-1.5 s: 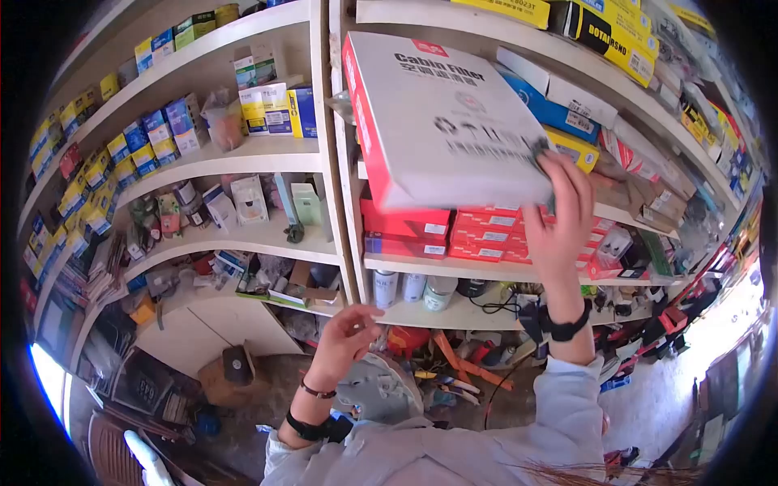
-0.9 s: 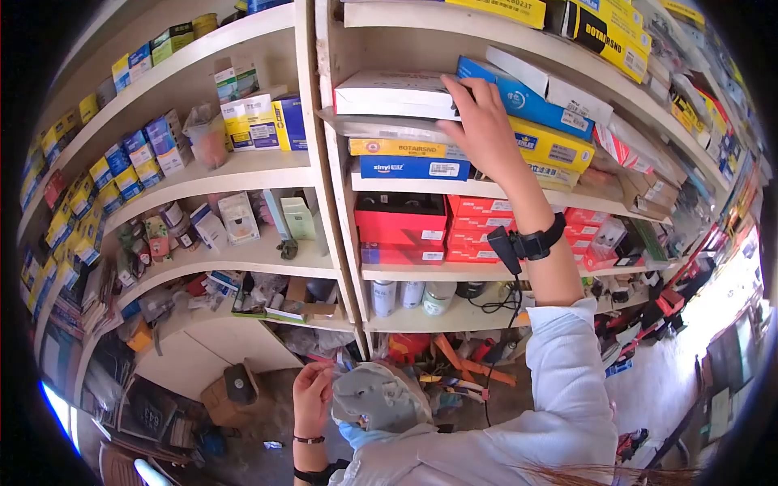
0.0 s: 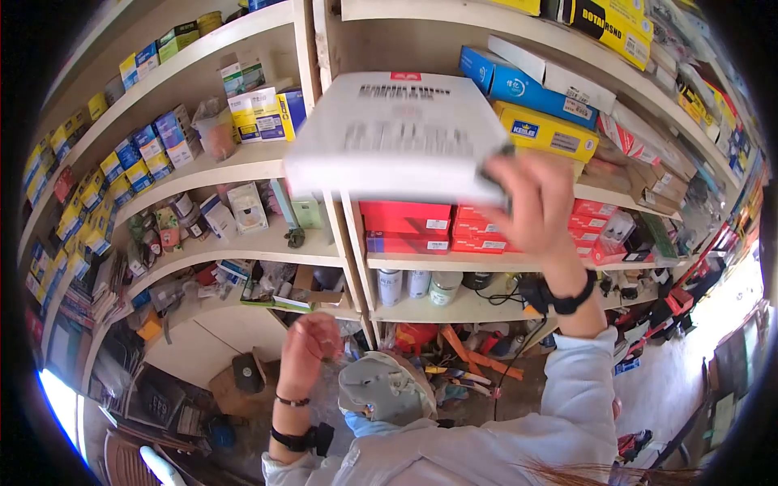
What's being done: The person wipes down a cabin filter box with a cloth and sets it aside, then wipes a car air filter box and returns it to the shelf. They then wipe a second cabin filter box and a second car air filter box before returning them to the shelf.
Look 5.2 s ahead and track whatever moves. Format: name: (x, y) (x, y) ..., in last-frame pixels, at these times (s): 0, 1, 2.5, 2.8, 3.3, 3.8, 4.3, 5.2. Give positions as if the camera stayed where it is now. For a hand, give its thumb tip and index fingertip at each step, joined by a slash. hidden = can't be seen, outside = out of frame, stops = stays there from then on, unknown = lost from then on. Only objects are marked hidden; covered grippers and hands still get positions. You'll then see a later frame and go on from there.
red and white cabin filter box: (399, 134) (453, 335) (411, 92) (396, 89) (405, 85) (405, 85) (414, 74) (411, 82)
green cloth: (496, 170) (537, 323) (476, 137) (431, 126) (478, 188) (454, 167) (458, 152) hidden
grey filter in plastic bag: (395, 118) (395, 118) (395, 118) (395, 118) (395, 118) (403, 117) (415, 96) (418, 113)
left hand: (301, 321)/(331, 320) (386, 365)/(384, 337) (344, 349)/(334, 333) (348, 342)/(340, 325) (332, 278)/(328, 257) (368, 162)/(376, 126) (355, 135)/(371, 117) (354, 144)/(370, 106)
right hand: (482, 193)/(487, 167) (514, 333)/(523, 297) (483, 125)/(465, 86) (422, 120)/(412, 87) (466, 177)/(465, 155) (462, 165)/(451, 127) (447, 148)/(456, 112) (443, 159)/(437, 140)

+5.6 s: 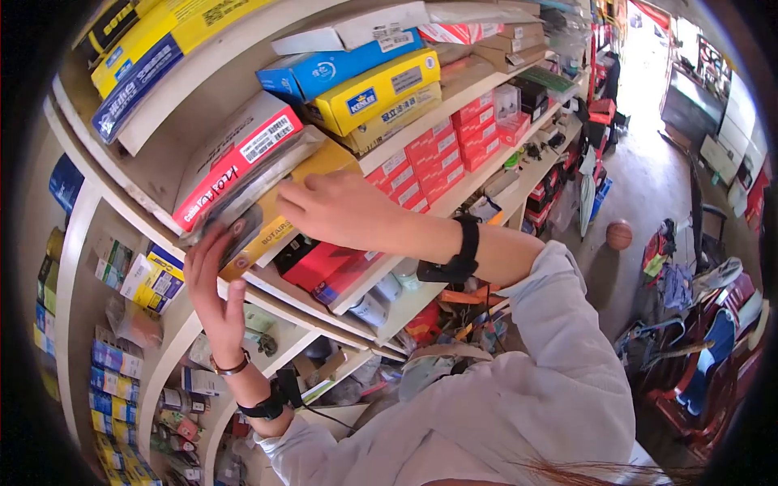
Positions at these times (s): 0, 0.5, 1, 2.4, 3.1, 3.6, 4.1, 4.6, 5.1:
red and white cabin filter box: (235, 160) (238, 157) (252, 167) (237, 171) stops
green cloth: hidden hidden hidden (470, 303) (461, 308) (489, 266) (481, 274) (488, 266) (495, 258)
yellow and grey car air filter box: (277, 213) (294, 222) (385, 298) (442, 310) (462, 289) (456, 310) (462, 305) (476, 305) (483, 316)
grey filter in plastic bag: (258, 180) (268, 160) (293, 175) (233, 197) stops
left hand: (251, 270)/(223, 235) (211, 200)/(245, 193) (230, 209)/(256, 202) (423, 340)/(411, 332) (435, 325)/(425, 316) (424, 341)/(419, 332) (435, 341)/(423, 331) (458, 337)/(442, 327) (461, 349)/(443, 334)
right hand: (309, 214)/(299, 202) (323, 243)/(307, 227) (465, 324)/(446, 310) (492, 336)/(471, 304) (489, 345)/(466, 314) (501, 280)/(490, 266) (488, 328)/(473, 294) (500, 290)/(492, 266) (500, 275)/(499, 245)

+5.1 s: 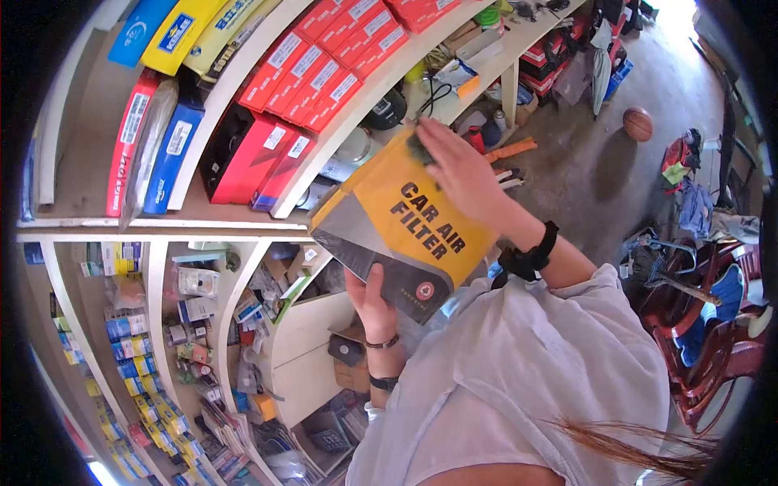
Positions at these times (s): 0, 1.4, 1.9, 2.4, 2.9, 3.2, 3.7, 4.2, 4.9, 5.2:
green cloth: (419, 148) (432, 195) (405, 170) (363, 265) (399, 178) hidden hidden hidden (340, 215) (346, 149)
yellow and grey car air filter box: (405, 225) (350, 223) (379, 226) (352, 223) (366, 233) (358, 230) (387, 231) (358, 256) (379, 209) (375, 213)
left hand: (377, 266)/(361, 245) (311, 273)/(313, 258) (346, 256)/(361, 241) (331, 267)/(346, 247) (331, 268)/(344, 247) (320, 277)/(305, 278) (373, 287)/(346, 275) (353, 286)/(330, 274) (327, 249)/(333, 237) (324, 254)/(325, 242)
right hand: (430, 169)/(423, 130) (429, 193)/(418, 172) (410, 193)/(403, 149) (395, 311)/(355, 301) (401, 253)/(367, 247) (420, 216)/(416, 185) (476, 113)/(467, 95) (373, 228)/(354, 200) (365, 264)/(339, 213) (363, 216)/(336, 163)

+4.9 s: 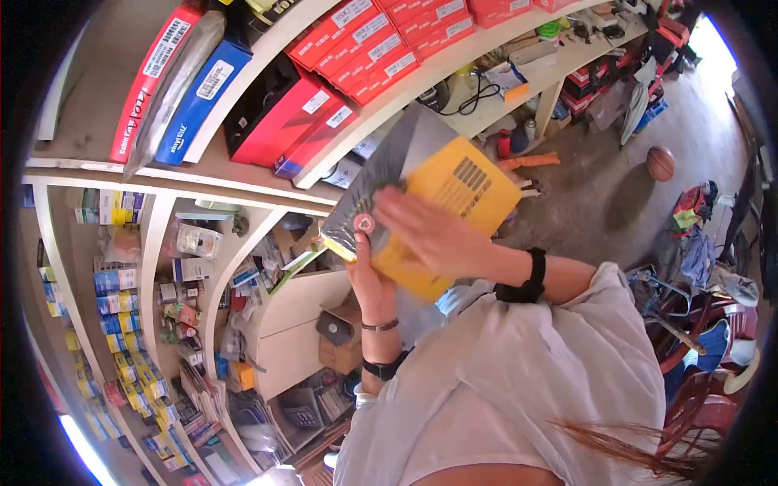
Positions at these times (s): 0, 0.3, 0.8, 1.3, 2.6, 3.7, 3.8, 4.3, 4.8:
green cloth: (384, 202) (407, 132) (413, 211) (502, 168) (134, 35) (96, 126) (118, 159) (168, 136) (233, 127)
yellow and grey car air filter box: (419, 200) (416, 204) (398, 192) (391, 204) (138, 50) (142, 64) stops
left hand: (359, 234)/(365, 221) (355, 239)/(356, 225) (334, 240)/(339, 224) (338, 261)/(323, 244) (248, 309)/(250, 295) (266, 289)/(265, 277) (271, 290)/(271, 278) (268, 298)/(268, 287) (209, 246)/(195, 228)
right hand: (401, 258)/(386, 200) (409, 207)/(396, 146) (439, 265)/(409, 225) (486, 186)/(486, 143) (151, 39)/(93, 42) (125, 118)/(72, 137) (133, 139)/(80, 159) (168, 132)/(144, 123) (221, 111)/(226, 100)

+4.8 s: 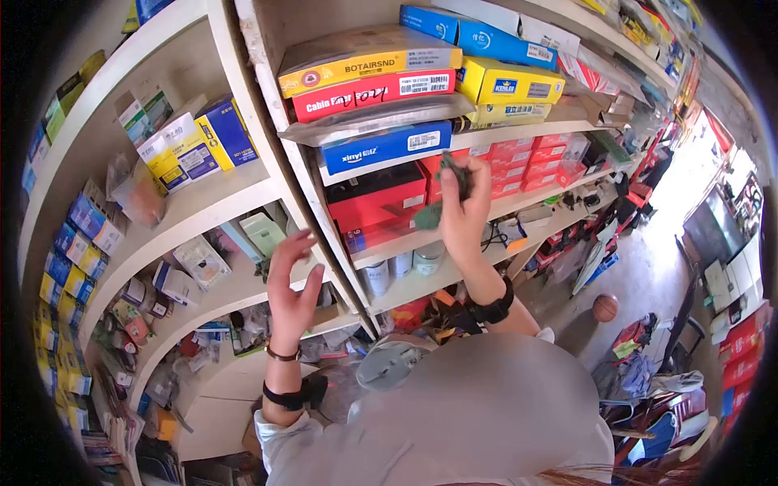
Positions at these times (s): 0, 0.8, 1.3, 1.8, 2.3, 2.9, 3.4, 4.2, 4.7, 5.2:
green cloth: (447, 188) (387, 161) (347, 146) (434, 128) (594, 137) (625, 97) (661, 104) (572, 86) (451, 88) (505, 70)
white filter in plastic bag: hidden hidden (614, 65) (614, 65) (614, 65) (602, 63) (622, 75) (516, 85) (362, 40) (377, 59)
left hand: (319, 269)/(316, 242) (353, 207)/(336, 160) (361, 188)/(339, 142) (364, 182)/(344, 139) (366, 193)/(347, 139) (371, 208)/(359, 151) (364, 211)/(350, 153) stops
right hand: (449, 171)/(454, 167) (392, 172)/(379, 147) (372, 166)/(357, 142) (450, 135)/(443, 118) (600, 122)/(608, 120) (618, 89)/(622, 71) (647, 104)/(660, 89) (629, 166)/(636, 151) (417, 92)/(431, 31) (545, 56)/(555, 22)

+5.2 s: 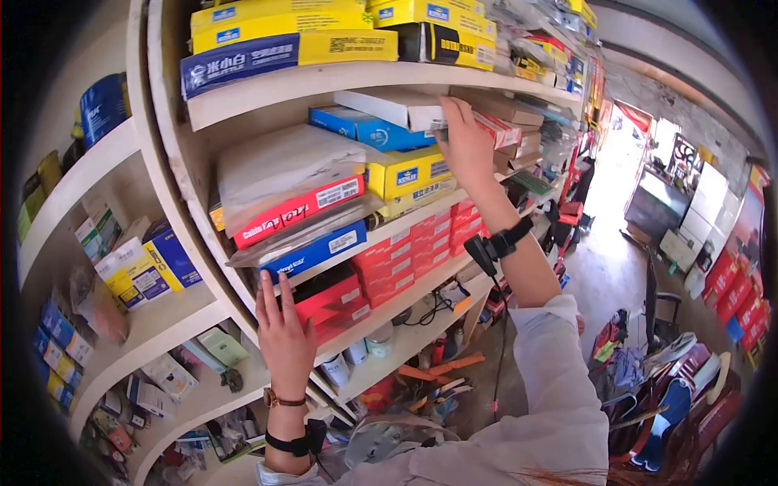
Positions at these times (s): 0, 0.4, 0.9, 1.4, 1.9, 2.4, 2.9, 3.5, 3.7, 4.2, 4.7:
green cloth: (394, 177) (431, 155) (369, 140) (523, 161) (520, 169) (515, 184) (504, 211) (346, 159) (324, 151) (383, 217) (372, 215)
white filter in plastic bag: (292, 168) (292, 168) (292, 168) (292, 168) (292, 168) (292, 168) (292, 168) (292, 168) (292, 168) (298, 186) (296, 188)
white box with barcode label: (395, 108) (357, 127) (275, 163) stops
long red and white striped box: (498, 130) (498, 130) (498, 130) (498, 130) (481, 127) (537, 117) (367, 135) (290, 131) (268, 127) (287, 124) (287, 124)
left hand: (303, 320)/(281, 275) (307, 320)/(281, 276) (305, 319)/(281, 276) (307, 320)/(283, 274) (303, 320)/(280, 275) (305, 320)/(281, 277) (302, 323)/(279, 277) (304, 322)/(281, 278) (302, 323)/(279, 277) (286, 282)/(282, 242) (289, 274)/(265, 226)
right hand: (439, 135)/(443, 99) (431, 146)/(415, 108) (345, 137)/(339, 93) (516, 154)/(528, 126) (508, 150)/(511, 121) (606, 177)/(618, 148) (514, 146)/(520, 109) (357, 146)/(320, 94) (316, 148)/(293, 105) (376, 200)/(365, 186) (368, 198)/(358, 186)

